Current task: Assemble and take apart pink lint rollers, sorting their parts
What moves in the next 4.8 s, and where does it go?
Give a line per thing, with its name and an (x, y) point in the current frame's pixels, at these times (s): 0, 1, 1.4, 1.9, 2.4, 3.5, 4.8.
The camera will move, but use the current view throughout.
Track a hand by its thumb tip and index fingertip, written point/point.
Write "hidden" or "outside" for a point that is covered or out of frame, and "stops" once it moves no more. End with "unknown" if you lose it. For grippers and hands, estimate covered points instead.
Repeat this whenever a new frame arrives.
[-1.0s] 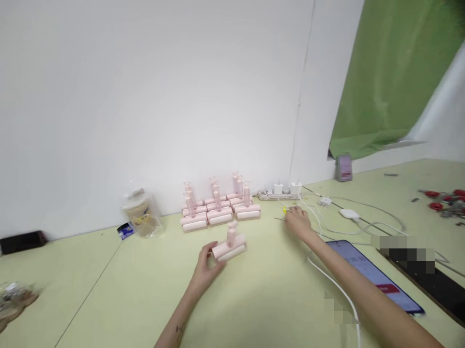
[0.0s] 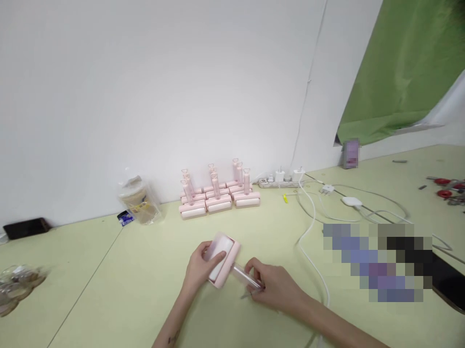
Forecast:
white lint roll: (220, 261) (219, 288) (224, 294) (231, 294) (238, 287) (243, 277) (183, 242)
pink roller frame: (229, 265) (233, 289) (238, 300) (244, 287) (252, 280) (260, 281) (255, 275)
clear handle tube: (246, 276) (254, 285) (250, 293) hidden hidden hidden hidden
pink heart-shaped handle cap: hidden hidden hidden hidden (288, 278) (293, 256) (291, 257)
translucent roller cover: (215, 250) (203, 257) stops
thin metal pry tool: (254, 288) (277, 282) (260, 284) (262, 292) (268, 294) (248, 237) (212, 223)
left hand: (224, 252)/(217, 245) (235, 284)/(228, 276) (238, 288)/(232, 286) (246, 292)/(238, 285) (251, 280)/(242, 279) (248, 257)/(238, 258) (194, 245)/(189, 235)
right hand: (256, 291)/(249, 279) (267, 296)/(261, 277) (262, 292)/(265, 304) (259, 283)/(262, 313) (259, 277)/(270, 308) (252, 247)/(249, 251) (208, 226)/(206, 230)

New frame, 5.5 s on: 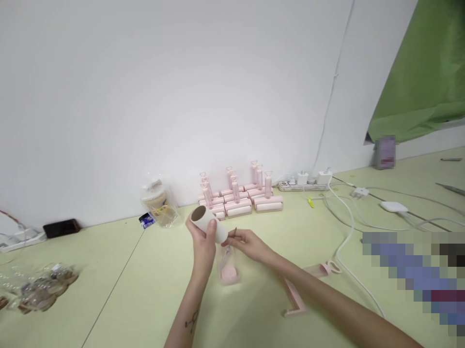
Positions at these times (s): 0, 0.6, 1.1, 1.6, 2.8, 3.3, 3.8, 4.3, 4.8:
white lint roll: (210, 224) (215, 247) (192, 239) stops
pink roller frame: (294, 293) (294, 293) (264, 304) (185, 273) (191, 256) stops
clear handle tube: (314, 272) (314, 272) (294, 298) (304, 253) (249, 315) (214, 300) (193, 290) (197, 263) (198, 261)
pink heart-shaped handle cap: (332, 268) hidden hidden hidden (264, 287) hidden hidden hidden (324, 233)
translucent roller cover: (229, 266) (211, 265) (193, 248) stops
thin metal pry tool: (232, 234) (259, 269) (285, 305) (306, 255) (259, 276) (279, 252) (296, 233) hidden hidden
left hand: (211, 218)/(202, 212) (219, 252)/(215, 234) (257, 282)/(252, 269) (192, 279)/(190, 274) (258, 315)/(257, 314) unknown
right hand: (228, 237)/(224, 238) (297, 260)/(292, 254) (290, 311)/(282, 296) (308, 266)/(302, 263) (262, 287)/(253, 277) unknown

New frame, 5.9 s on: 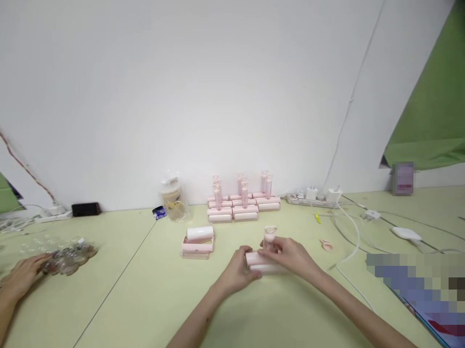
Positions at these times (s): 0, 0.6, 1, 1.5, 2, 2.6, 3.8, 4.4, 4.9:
white lint roll: (267, 267) (242, 304) (243, 312) (251, 309) (264, 310) (259, 292) (250, 266) (261, 232) (256, 218)
pink roller frame: (264, 258) (255, 304) (256, 311) (262, 312) (275, 316) (291, 310) (298, 310) stops
clear handle tube: (268, 246) (285, 302) (278, 311) (276, 308) (291, 316) (309, 315) (332, 332) stops
pink heart-shaped handle cap: (270, 233) (330, 306) (302, 314) hidden hidden hidden outside stops
translucent roller cover: (267, 272) (262, 256) stops
thin metal pry tool: hidden hidden (268, 275) (278, 296) (287, 296) (296, 288) (272, 257) (288, 208) (266, 238)
left hand: (259, 276)/(252, 251) (243, 268)/(252, 274) (255, 289)/(248, 281) (262, 288)/(257, 283) (275, 293)/(269, 284) (272, 268)/(259, 265) (259, 259)/(253, 244) (269, 233)/(265, 225) (260, 209)/(252, 205)
right hand: (262, 251)/(265, 249) (288, 293)/(269, 272) (282, 279)/(267, 271) (282, 303)/(265, 280) (290, 299)/(276, 277) (298, 286)/(291, 276) (281, 263)/(280, 278) (290, 205)/(283, 205) (263, 241)/(256, 231)

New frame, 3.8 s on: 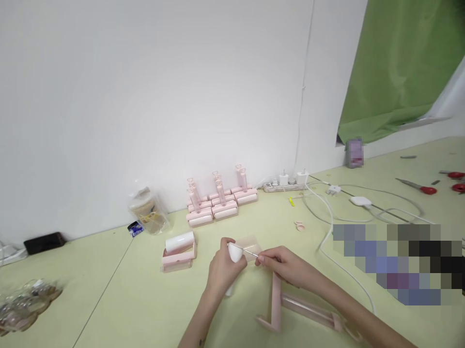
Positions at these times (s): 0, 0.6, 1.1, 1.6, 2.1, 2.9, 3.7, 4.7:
pink roller frame: (178, 257) (178, 257) (178, 257) (178, 257) (178, 257) (178, 257) (178, 257) (200, 258)
clear handle tube: (177, 266) (177, 266) (177, 266) (177, 266) (177, 266) (177, 266) hidden (179, 252)
white lint roll: (232, 266) (237, 230) (229, 218) (238, 228) (223, 218) (249, 247) (184, 281) (174, 286)
translucent roller cover: (249, 248) (249, 248) (249, 248) (249, 248) (249, 248) (252, 257) (188, 292) (177, 292)
thin metal pry tool: (250, 252) (257, 201) (244, 234) (244, 230) (243, 227) (277, 214) (291, 261) (209, 251)
left hand: (240, 256)/(234, 242) (244, 229)/(241, 221) (232, 208)/(225, 204) (248, 222)/(241, 213) (228, 211)/(212, 202) (260, 249)/(253, 232) (189, 294)/(195, 268) (186, 257)/(182, 252)
right hand: (259, 257)/(260, 271) (257, 198)/(252, 199) (241, 237)/(234, 228) (232, 211)/(225, 211) (241, 224)/(237, 228) (275, 202)/(267, 204) (282, 263)/(286, 269) (213, 254)/(213, 248)

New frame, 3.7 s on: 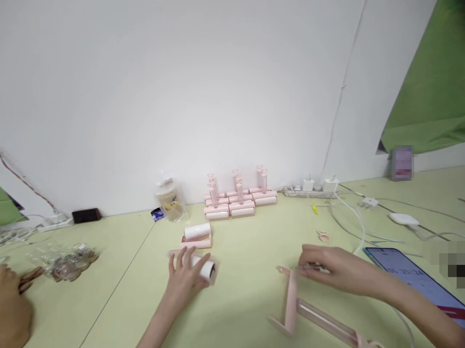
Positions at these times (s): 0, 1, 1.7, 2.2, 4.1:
pink roller frame: (196, 244) (216, 248) (275, 237) (335, 225) (335, 225)
clear handle tube: hidden (199, 238) (309, 230) stops
white lint roll: (200, 267) (194, 267) (194, 267) (195, 266) (190, 238)
clear handle tube: (326, 323) (326, 323) (326, 323) (326, 323) (305, 262)
pink heart-shaped handle cap: (367, 343) (367, 343) (367, 343) (367, 343) (340, 306)
translucent roller cover: (201, 277) (194, 274) (194, 274) (198, 275) (191, 244)
thin metal pry tool: (311, 268) (223, 244) (273, 242) (316, 241) (312, 263)
left hand: (203, 280)/(209, 257) (204, 244)/(200, 240) (310, 224)/(301, 221) (211, 274)/(206, 249) unknown
right hand: (301, 267)/(304, 274) (227, 247)/(227, 242) unknown

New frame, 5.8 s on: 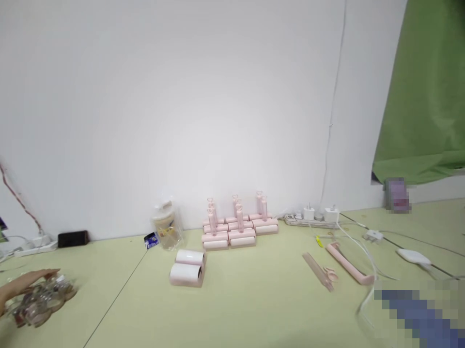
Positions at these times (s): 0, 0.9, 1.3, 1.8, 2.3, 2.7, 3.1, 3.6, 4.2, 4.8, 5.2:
pink roller frame: hidden (205, 336) (254, 318) (277, 284) (278, 277) (316, 241) (326, 254) (334, 259) stops
clear handle tube: hidden (226, 329) (263, 304) (286, 300) (295, 286) (304, 273) stops
pink heart-shaped handle cap: hidden hidden (329, 319) (329, 319) (329, 319) (329, 319) (330, 319) (315, 281) (319, 271) (322, 262) (322, 262)
pink lint roller: (242, 237) (242, 237) (242, 237) (242, 237) (242, 237) (242, 237) (242, 237) (242, 237) (242, 237) (256, 273) (253, 276)
thin metal pry tool: hidden (290, 287) (291, 276) (291, 264) (297, 269) (327, 242) (322, 241) (315, 240) (308, 240) hidden hidden

